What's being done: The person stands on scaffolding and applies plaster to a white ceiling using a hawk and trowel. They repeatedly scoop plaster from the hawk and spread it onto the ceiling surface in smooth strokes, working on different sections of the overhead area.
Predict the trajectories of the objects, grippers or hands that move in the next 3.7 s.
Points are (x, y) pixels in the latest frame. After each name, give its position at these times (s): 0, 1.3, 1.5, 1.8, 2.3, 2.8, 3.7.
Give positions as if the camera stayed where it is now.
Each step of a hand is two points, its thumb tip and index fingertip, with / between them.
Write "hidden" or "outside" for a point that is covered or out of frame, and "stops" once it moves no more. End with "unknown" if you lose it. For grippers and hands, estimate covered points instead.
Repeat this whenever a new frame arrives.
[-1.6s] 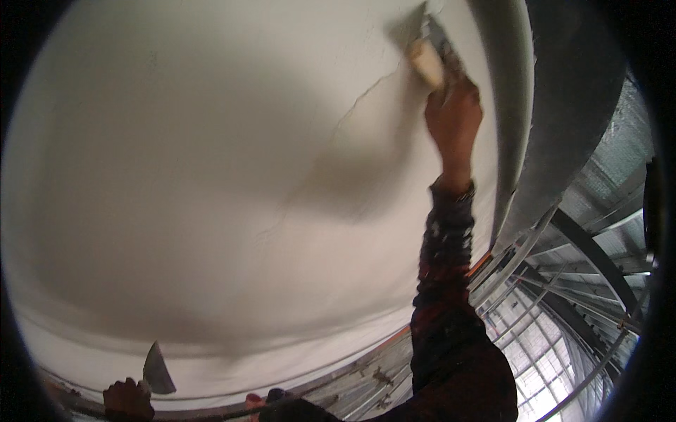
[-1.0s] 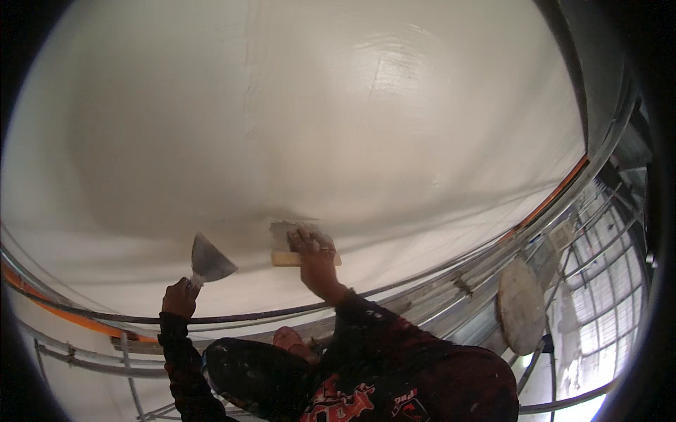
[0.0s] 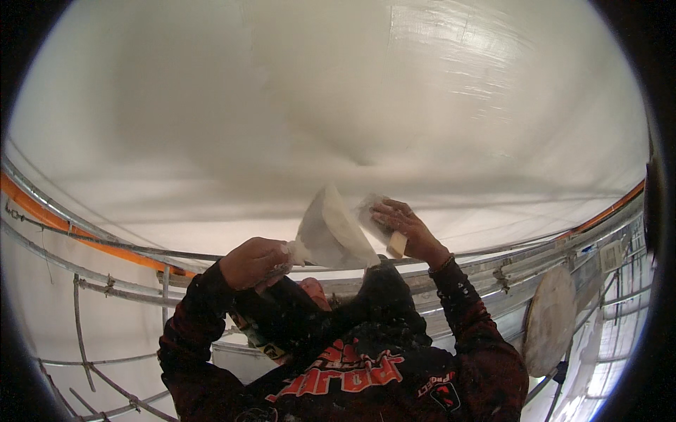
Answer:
wide rectangular steel scraper with wooden grip: (382, 224) outside hidden hidden (270, 100) (309, 141) (355, 191)
triangular steel putty knife: (327, 234) (260, 214) (264, 216) (266, 215) (268, 220) (266, 219) (263, 229)
left hand: (289, 243)/(281, 270) (261, 223)/(251, 222) (251, 233)/(246, 233) (254, 236)/(249, 235) (255, 245)/(245, 241) (253, 243)/(244, 240) (236, 239)/(242, 257)
right hand: (383, 247)/(378, 211) outside unknown

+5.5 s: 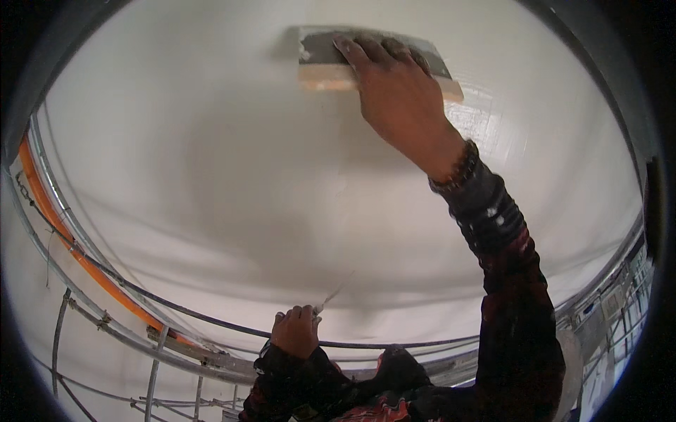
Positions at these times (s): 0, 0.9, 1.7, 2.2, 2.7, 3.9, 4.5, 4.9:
wide rectangular steel scraper with wooden grip: (372, 61) (344, 290) (408, 290) (416, 298) (328, 288) (305, 306) (264, 335) (357, 318)
triangular steel putty knife: (332, 295) (250, 320) (316, 307) (346, 335) (229, 376) (247, 396) outside (257, 376)
left hand: (317, 321)/(310, 313) (256, 359)/(256, 354) (353, 338)/(349, 337) (394, 345)/(378, 344) (313, 358)/(285, 355) (268, 384)/(251, 375) (250, 410)/(235, 407) (324, 383)/(301, 373)
right hand: (367, 78)/(352, 41) (346, 303)/(343, 289) (429, 308)/(406, 290) (451, 307)/(418, 290) (429, 306)/(387, 287) (409, 315)/(349, 297) (345, 401)/(334, 361) (401, 359)/(371, 326)

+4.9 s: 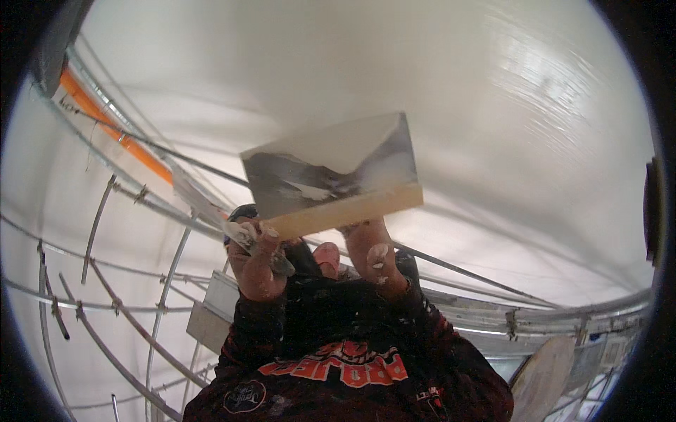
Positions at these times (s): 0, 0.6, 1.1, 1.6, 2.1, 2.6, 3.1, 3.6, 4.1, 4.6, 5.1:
wide rectangular steel scraper with wooden grip: (334, 176) (428, 180) (399, 203) (371, 232) (380, 206) (346, 70) (357, 158) (360, 27) (367, 169) (396, 50) (396, 158)
triangular steel putty knife: (206, 207) (309, 205) (332, 206) (324, 196) (273, 188) (227, 170) (214, 182) (208, 183) (202, 184) (205, 178) (193, 182)
left hand: (269, 235)/(256, 220) (295, 252)/(288, 234) (317, 252)/(311, 230) (306, 215)/(288, 197) (243, 202)/(242, 193) (221, 197)/(212, 192) (210, 207)/(198, 197) (210, 208)/(197, 199) (208, 210)/(198, 201) (212, 205)/(203, 197) (207, 208)/(200, 204)
right hand: (374, 247)/(359, 199) (448, 219)/(437, 183) (382, 252)/(375, 243) (408, 222)/(382, 223) (419, 214)/(410, 194) (350, 84)/(337, 50) (350, 163)/(345, 146) (350, 33)/(341, 6) (360, 172)/(353, 159) (391, 53)/(378, 24) (388, 161)/(381, 146)

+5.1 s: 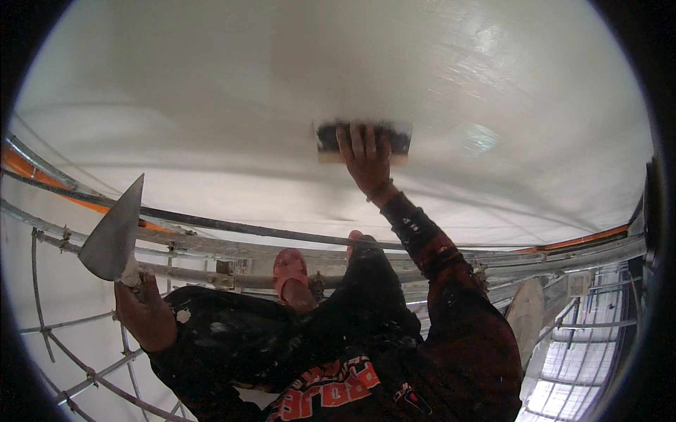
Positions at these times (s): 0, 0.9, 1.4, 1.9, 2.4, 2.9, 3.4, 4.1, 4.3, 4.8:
wide rectangular steel scraper with wooden grip: (363, 142) (467, 65) (396, 192) (458, 122) outside (400, 185) hidden (390, 134) (369, 173) hidden
triangular steel putty knife: (114, 238) (118, 213) (125, 220) (147, 192) (148, 185) (146, 190) (178, 169) (180, 175) (174, 179) (203, 164)
left hand: (145, 271)/(133, 266) (153, 252)/(134, 242) (154, 260)/(133, 246) (170, 240)/(157, 226) (169, 235)/(158, 227) (169, 242)/(150, 227) (185, 229)/(167, 220) (192, 228)/(174, 219) (189, 229)/(173, 220) (201, 220)/(184, 215)
right hand: (352, 146)/(345, 129) (459, 55)/(475, 28) (387, 198)/(385, 181) unknown

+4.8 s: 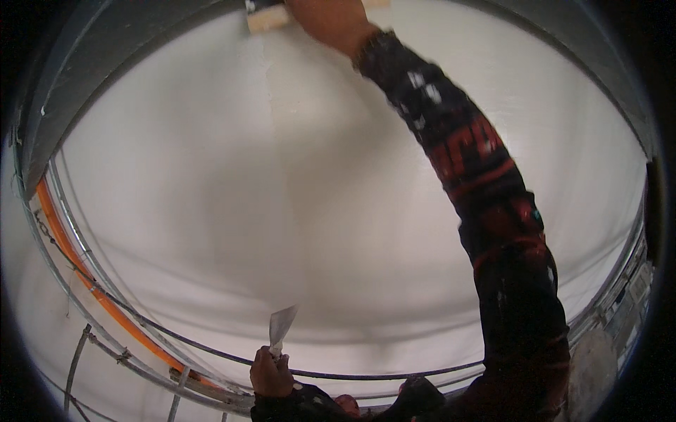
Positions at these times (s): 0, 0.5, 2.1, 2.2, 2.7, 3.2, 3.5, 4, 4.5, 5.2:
wide rectangular steel scraper with wooden grip: (312, 7) (332, 69) (420, 350) (421, 352) (521, 121) (495, 65) (451, 268) (471, 308) (471, 330) (589, 384)
triangular steel putty knife: (281, 326) (272, 329) (395, 331) (390, 338) (353, 319) (335, 310) (342, 302) (389, 335) (421, 324) (347, 308)
left hand: (281, 359)/(268, 355) (285, 357)/(274, 353) (377, 335)/(376, 324) (368, 336)/(374, 325) (339, 330)/(332, 324) (332, 317)/(327, 311) (323, 317)/(318, 309) (366, 347)/(356, 362) (385, 325)/(375, 347) (335, 327)/(321, 328)
right hand: (296, 11)/outside (326, 60)/(319, 35) (448, 342)/(431, 335) (442, 344)/(421, 342) (526, 137)/(528, 99) (502, 71)/(490, 47) (446, 277)/(446, 257) (456, 346)/(459, 329) (469, 345)/(463, 323) (586, 386)/(593, 379)

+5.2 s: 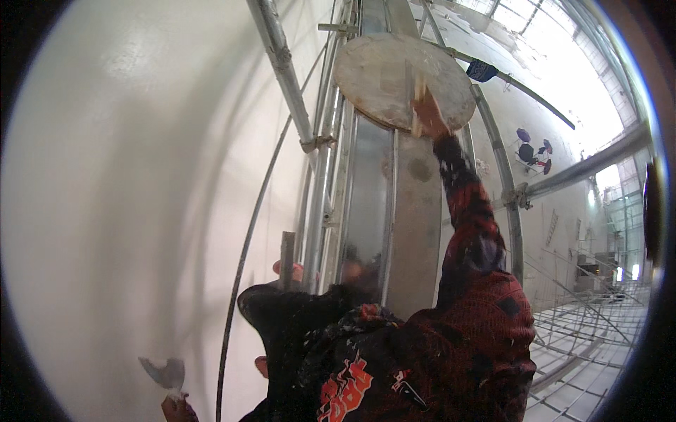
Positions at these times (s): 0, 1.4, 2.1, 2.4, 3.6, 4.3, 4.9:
wide rectangular steel scraper with wooden grip: (414, 97) (397, 91) (424, 50) (415, 97) (419, 161) (408, 169) (406, 176)
triangular steel putty knife: (166, 375) (152, 399) (201, 302) (305, 187) (351, 122) (380, 103) (405, 87)
left hand: (182, 394)/(187, 398) (170, 421)/outside (203, 326)/(210, 333) (287, 217)/(291, 237) (345, 137)/(349, 149) (363, 107)/(362, 117) (411, 91)/(409, 102)
right hand: (413, 102)/(412, 89) (400, 91)/(390, 83) (438, 60)/(436, 52) (432, 114)/(421, 110) (422, 175)/(427, 169) (426, 174)/(424, 173) (421, 184)/(417, 184)

